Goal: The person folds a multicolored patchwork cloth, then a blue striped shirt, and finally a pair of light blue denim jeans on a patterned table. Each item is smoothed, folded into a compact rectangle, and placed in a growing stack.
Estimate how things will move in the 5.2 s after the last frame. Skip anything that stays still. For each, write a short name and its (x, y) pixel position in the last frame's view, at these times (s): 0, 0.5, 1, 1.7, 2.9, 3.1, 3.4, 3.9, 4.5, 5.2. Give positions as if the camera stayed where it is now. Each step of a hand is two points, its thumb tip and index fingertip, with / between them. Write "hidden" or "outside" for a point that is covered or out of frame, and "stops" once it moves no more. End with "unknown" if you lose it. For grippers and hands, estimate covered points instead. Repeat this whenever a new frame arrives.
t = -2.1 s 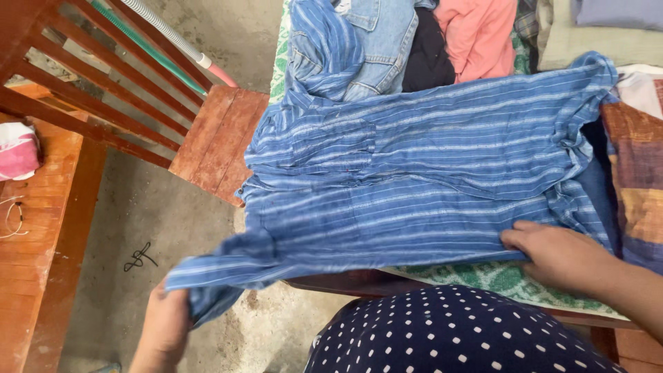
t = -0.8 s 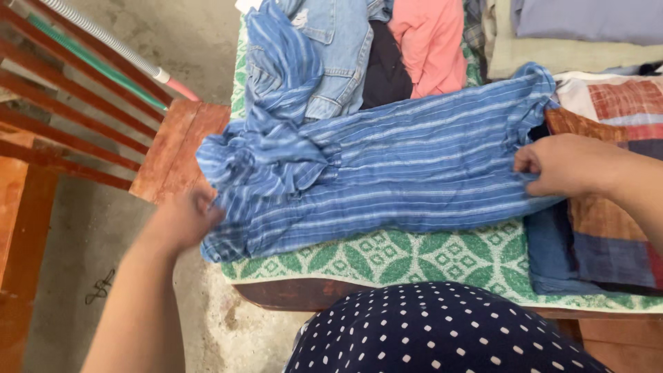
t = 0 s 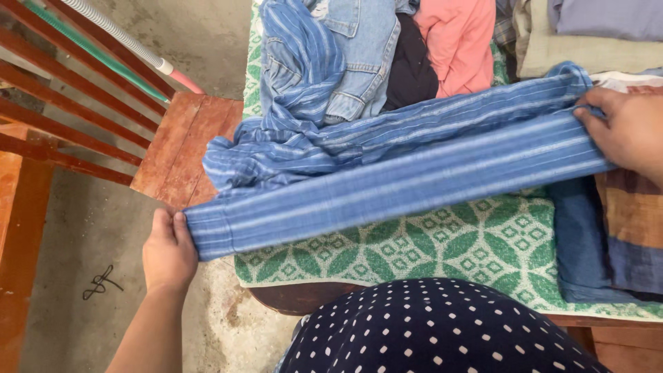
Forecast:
blue striped shirt: (378, 168) (383, 178) (376, 179) (384, 177) (398, 172) stops
left hand: (182, 217)/(179, 227) (208, 204)/(199, 194) (241, 153)/(219, 143) (262, 208)/(242, 190) (252, 233)/(240, 214) (261, 236)/(251, 222) (260, 234)/(252, 225) (232, 248)/(226, 239) (219, 252)/(225, 240) (271, 194)/(266, 193)
right hand: (573, 111)/(578, 107) (534, 159)/(537, 136) (475, 182)/(476, 175) (490, 141)/(492, 142) (500, 146)/(504, 132) (447, 164)/(479, 141) (486, 147)/(488, 146) (552, 161)/(551, 146) (507, 181)/(490, 159) (474, 209)/(495, 139)

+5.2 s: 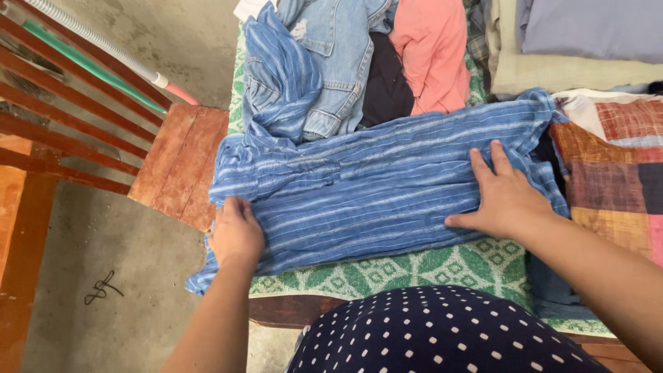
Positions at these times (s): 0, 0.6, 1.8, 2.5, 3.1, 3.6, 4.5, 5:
blue striped shirt: (373, 189) (368, 192) (365, 190) (381, 204) (375, 208) (351, 201) (340, 200) (342, 202)
left hand: (250, 207)/(246, 206) (287, 233)/(265, 201) (193, 158)/(196, 157) (233, 272)/(225, 258) (226, 246)/(227, 241) (286, 268)/(299, 242) (272, 250)/(276, 258) (272, 251)/(275, 254)
right hand: (452, 221)/(471, 150) (434, 238)/(428, 177) (511, 150)/(513, 132) (577, 153)/(572, 145) (458, 195)/(445, 169) (288, 214)/(289, 203) (287, 159)/(275, 170) (448, 137)/(448, 96)

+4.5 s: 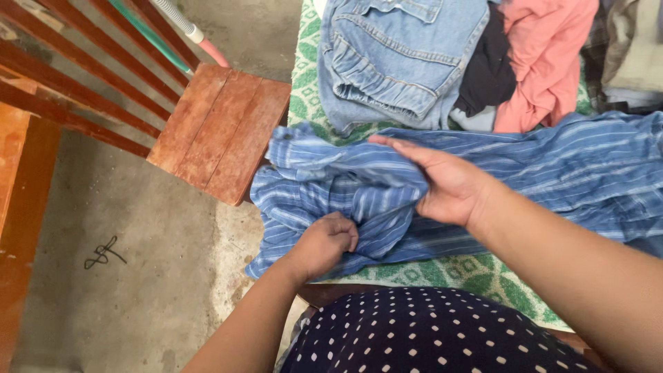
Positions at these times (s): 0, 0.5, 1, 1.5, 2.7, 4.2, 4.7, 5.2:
blue striped shirt: (445, 197) (445, 198) (484, 207) (488, 208) (475, 212) (487, 203) (496, 205) (491, 199)
left hand: (349, 240)/(351, 249) (346, 241)/(349, 244) (332, 237)/(331, 208) (309, 233)/(303, 226) (275, 188)/(280, 195) (334, 229)/(307, 203) (314, 204)/(300, 175) (301, 156)/(285, 149)
right hand: (395, 143)/(372, 153) (607, 142)/(607, 92) (588, 173)/(588, 158) (608, 172)/(602, 172) (646, 172)/(661, 157) (601, 185)/(618, 144) (591, 166)/(579, 131) (632, 130)/(634, 114)

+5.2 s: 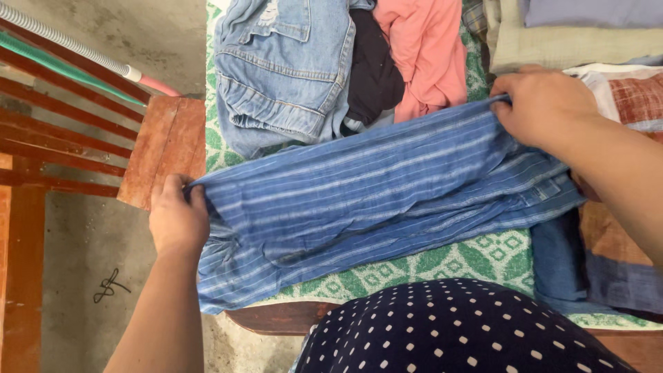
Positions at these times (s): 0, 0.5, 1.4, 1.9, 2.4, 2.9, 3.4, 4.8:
blue striped shirt: (378, 197) (376, 201) (383, 204) (381, 207) (376, 208) (366, 212) (336, 221) (311, 224)
left hand: (202, 187)/(188, 183) (324, 215)/(298, 180) (273, 222)/(244, 200) (329, 223)/(307, 189) (270, 191)/(241, 163) (274, 188)/(242, 157) (310, 192)/(311, 173) (293, 206)/(266, 180)
right hand: (493, 110)/(496, 94) (417, 221)/(413, 156) (449, 215)/(453, 161) (506, 198)/(498, 227) (495, 182)/(496, 197) (497, 173)/(488, 175) (423, 211)/(434, 179) (403, 230)/(409, 187)

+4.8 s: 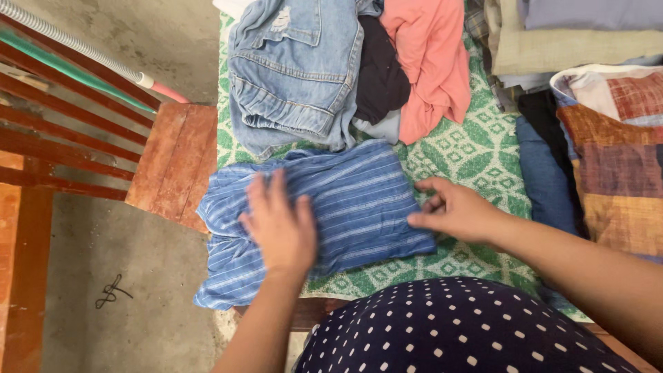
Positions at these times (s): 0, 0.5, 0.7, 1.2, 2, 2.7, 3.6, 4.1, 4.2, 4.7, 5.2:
blue striped shirt: (321, 218) (315, 216) (311, 213) (329, 220) (371, 225) (303, 229) (210, 244) (313, 222) (314, 220) (317, 207) (322, 223)
left hand: (304, 200)/(278, 175) (291, 174)/(278, 172) (269, 158)/(251, 152) (313, 209)/(290, 187) (264, 218)/(313, 202) (252, 257)/(239, 234) (191, 231)/(248, 218) (219, 217)/(269, 215) (217, 220)/(254, 217) (349, 251)/(355, 209) (297, 173)/(281, 142)
right hand: (411, 223)/(416, 183) (376, 163)/(387, 167) (373, 166)/(384, 174) (395, 182)/(397, 171) (422, 208)/(413, 164) (381, 226)/(389, 211) (250, 320)/(200, 255) (369, 292)/(328, 273) (375, 280)/(344, 254) (371, 234)/(389, 185) (358, 231)/(379, 212)

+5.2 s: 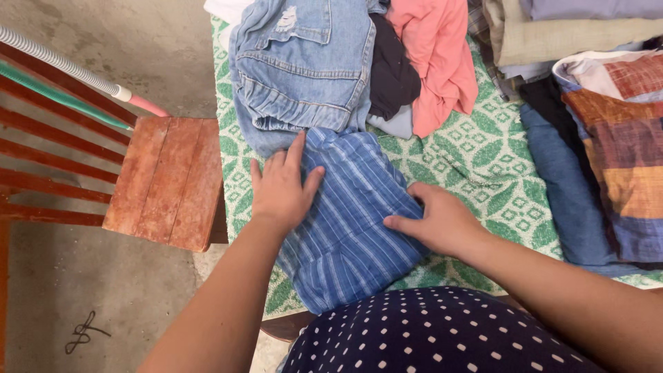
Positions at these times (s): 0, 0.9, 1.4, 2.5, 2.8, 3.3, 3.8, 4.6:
blue striped shirt: (350, 218) (339, 210) (346, 200) (354, 214) (344, 206) (410, 213) (637, 32) outside
left hand: (321, 169)/(301, 139) (248, 187)/(244, 193) (259, 180)/(264, 180) (322, 204)/(295, 170) (275, 219)/(254, 215) (369, 228)/(359, 228) (565, 48)/(539, 24) outside
right hand: (390, 221)/(406, 201) (343, 158)/(375, 138) (373, 121)/(369, 132) (380, 230)/(389, 156) (401, 210)/(422, 184) (465, 200)/(441, 193) outside outside

